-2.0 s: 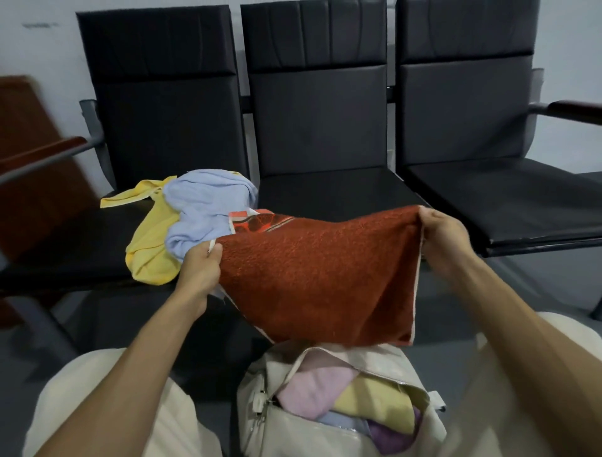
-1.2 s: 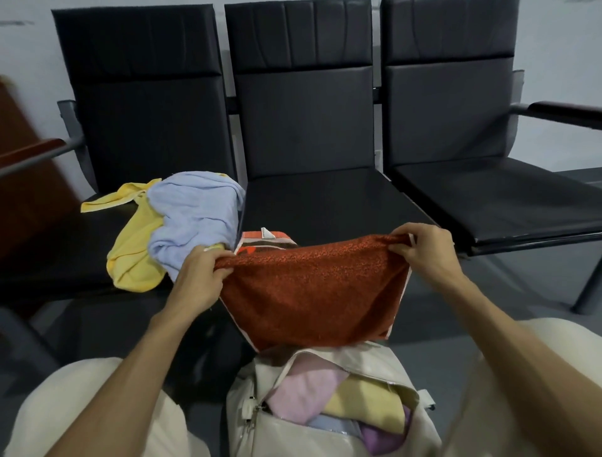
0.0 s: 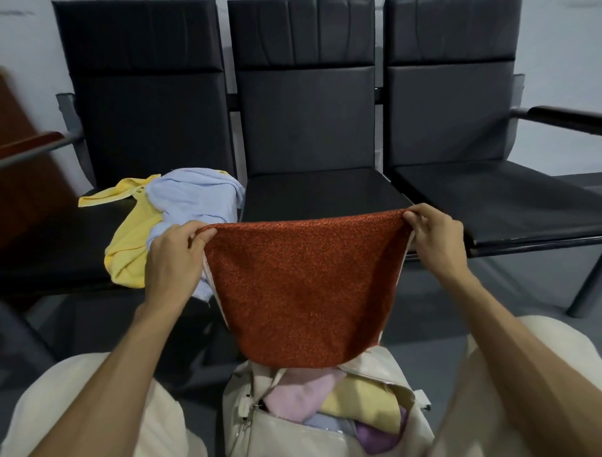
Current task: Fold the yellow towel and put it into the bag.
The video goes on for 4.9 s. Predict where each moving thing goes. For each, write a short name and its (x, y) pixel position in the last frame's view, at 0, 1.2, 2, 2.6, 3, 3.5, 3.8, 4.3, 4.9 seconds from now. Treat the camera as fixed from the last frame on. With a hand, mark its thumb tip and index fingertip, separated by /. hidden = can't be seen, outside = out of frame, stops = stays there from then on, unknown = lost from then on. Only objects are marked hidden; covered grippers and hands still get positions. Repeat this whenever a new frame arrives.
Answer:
rust-orange patterned towel: (307, 287) (315, 280) (313, 300) (315, 287) (312, 220) (314, 259) (314, 260) (322, 251) (316, 231)
left hand: (208, 226)/(207, 224) (201, 209)/(206, 203) (228, 245)/(225, 230) (216, 215)/(222, 214) (196, 128)/(200, 122) (206, 177)/(214, 167) (213, 177)/(215, 185) (219, 169)/(218, 164) (225, 162)/(229, 162)
right hand: (407, 210)/(401, 212) (428, 187)/(425, 191) (386, 242)/(390, 215) (399, 200)/(401, 198) (436, 131)/(425, 129) (414, 172)/(412, 161) (416, 174)/(407, 177) (423, 166)/(423, 159) (396, 157)/(382, 161)

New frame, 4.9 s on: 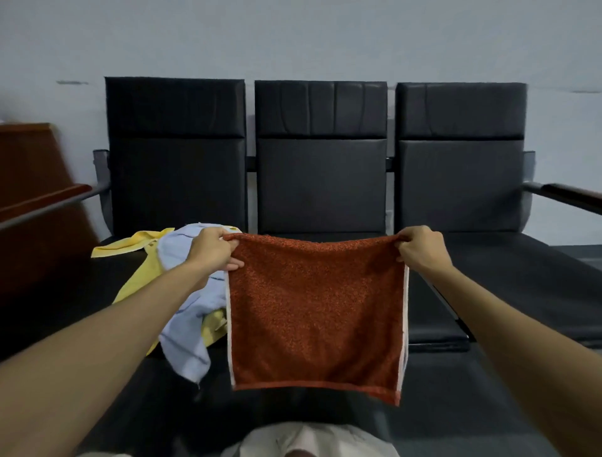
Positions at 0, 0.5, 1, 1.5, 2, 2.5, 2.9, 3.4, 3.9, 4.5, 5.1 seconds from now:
rust-orange patterned towel: (318, 316) (325, 317) (316, 306) (316, 305) (317, 309) (317, 310) (303, 314) (309, 322) (320, 319) (322, 351) outside
left hand: (232, 239)/(237, 238) (256, 282)/(262, 284) (258, 317)/(260, 304) (239, 294)/(244, 290) (243, 311)/(241, 307) (252, 307)/(241, 308) (245, 292)/(249, 290) (300, 287)/(306, 276) (339, 305)/(346, 313) (295, 351)/(285, 282) outside
right hand: (404, 244)/(390, 245) (393, 279)/(379, 275) (378, 308)/(366, 300) (394, 283)/(385, 278) (392, 315)/(392, 320) (385, 315)/(393, 320) (359, 300)/(367, 310) (343, 316)/(341, 321) (350, 295)/(337, 311) (327, 321)/(316, 311) (355, 455)/outside

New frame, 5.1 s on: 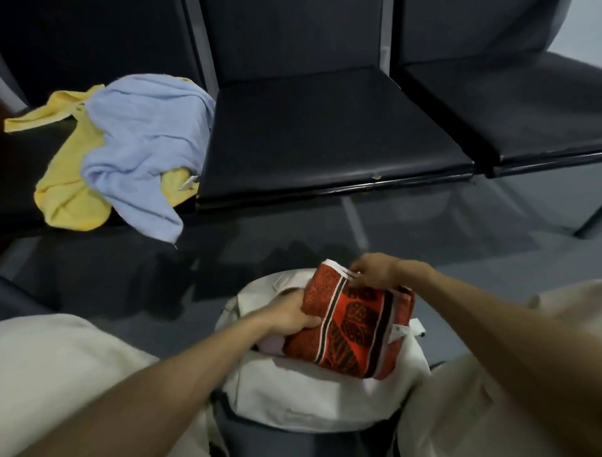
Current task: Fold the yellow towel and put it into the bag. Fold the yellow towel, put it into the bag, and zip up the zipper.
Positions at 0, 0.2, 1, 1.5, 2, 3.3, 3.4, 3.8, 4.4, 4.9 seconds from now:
rust-orange patterned towel: (348, 322) (353, 330) (342, 302) (316, 311) (312, 361) (305, 336) stops
light blue towel: (149, 141) (149, 141) (149, 141) (149, 141) (149, 141) (149, 141) (149, 141) (149, 141) (149, 143) (217, 113)
white zippered bag: (320, 358) (320, 358) (320, 358) (316, 351) (319, 350) (321, 351) (320, 350) (312, 314) stops
left hand: (320, 321)/(320, 300) (324, 331)/(318, 304) (274, 383)/(280, 365) (280, 392)/(285, 389) (282, 387)/(292, 386) (269, 297)/(283, 294) (258, 275)/(272, 272) (110, 193)/(123, 184) (67, 196)/(80, 180) (168, 140)/(168, 130)
right hand: (348, 285)/(351, 287) (350, 290)/(348, 276) (328, 333)/(325, 321) (292, 338)/(282, 331) (308, 355)/(303, 363) (310, 293)/(300, 294) (294, 271)/(285, 274) (192, 198)/(183, 199) (140, 137)/(146, 148) (245, 58)/(233, 54)

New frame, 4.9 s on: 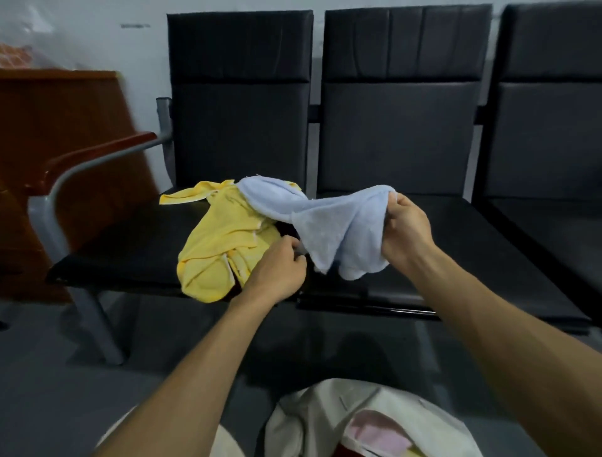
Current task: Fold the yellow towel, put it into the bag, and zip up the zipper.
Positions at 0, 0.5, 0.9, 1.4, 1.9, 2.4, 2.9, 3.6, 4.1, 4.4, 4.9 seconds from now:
light blue towel: (329, 224) (386, 283) (410, 324) (352, 310) (372, 324) (384, 345) (381, 327) (386, 339) (390, 310) (402, 315) (414, 331)
left hand: (303, 250)/(300, 239) (350, 261)/(335, 251) (351, 278)/(330, 260) (348, 274)/(351, 280) (325, 258)/(330, 244) (338, 311)/(336, 301) (318, 292)/(325, 289) (308, 284)/(309, 282) (315, 278)/(329, 275) (329, 283)/(337, 274) (322, 258)/(321, 259)
right hand: (380, 202)/(375, 200) (433, 275)/(432, 286) (462, 308)/(466, 309) (391, 285)/(389, 280) (413, 288)/(420, 277) (414, 329)/(415, 336) (436, 284)/(428, 297) (443, 318)/(443, 319) (488, 247)/(486, 252) (524, 255)/(516, 264) (543, 278)/(544, 283)

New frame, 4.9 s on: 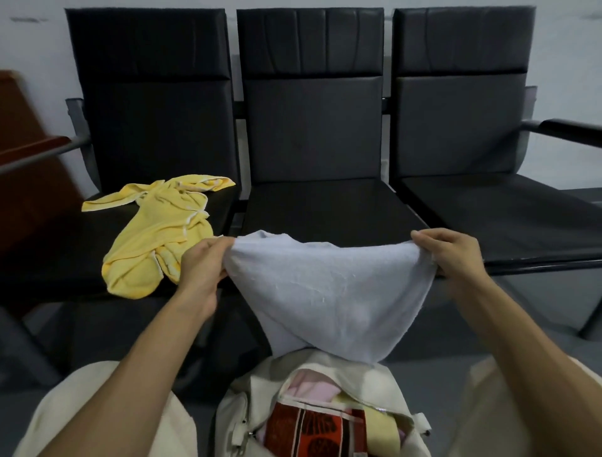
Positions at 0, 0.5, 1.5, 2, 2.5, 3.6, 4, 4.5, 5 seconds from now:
light blue towel: (329, 294) (329, 305) (347, 326) (330, 316) (330, 320) (323, 274) (319, 241) (318, 252) (308, 237)
left hand: (234, 239)/(234, 241) (245, 277)/(249, 264) (248, 226)/(253, 231) (232, 237)/(232, 238) (225, 249)/(235, 252) (218, 178)/(223, 180) (197, 129)/(195, 132) (191, 135)/(200, 134) (203, 133)/(206, 134)
right hand: (409, 233)/(411, 238) (405, 259)/(403, 252) (429, 228)/(426, 234) (423, 221)/(419, 225) (421, 227)/(420, 226) (431, 185)/(439, 165) (450, 135)/(454, 133) (470, 145)/(455, 140) (429, 131)/(421, 136)

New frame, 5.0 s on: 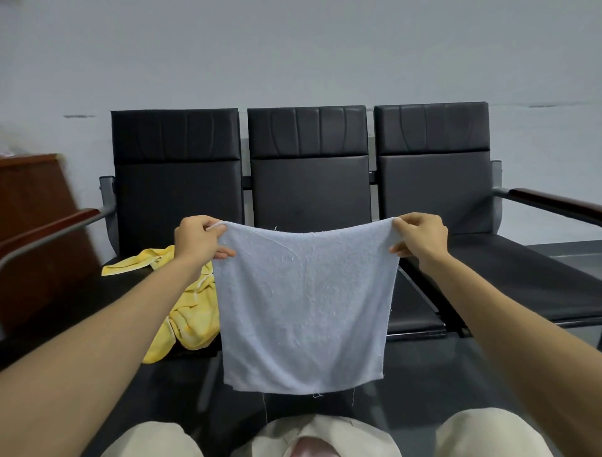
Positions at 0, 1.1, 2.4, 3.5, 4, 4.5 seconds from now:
light blue towel: (305, 307) (313, 319) (312, 306) (306, 305) (310, 306) (311, 306)
left hand: (221, 224)/(223, 224) (259, 312)/(260, 315) (249, 308)/(251, 313) (332, 320)/(335, 309) (329, 318)/(335, 309) (271, 307)/(274, 299)
right hand: (399, 219)/(394, 222) (369, 309)/(365, 315) (381, 300)/(385, 315) (369, 321)/(368, 301) (401, 310)/(402, 307) (358, 302)/(357, 285)

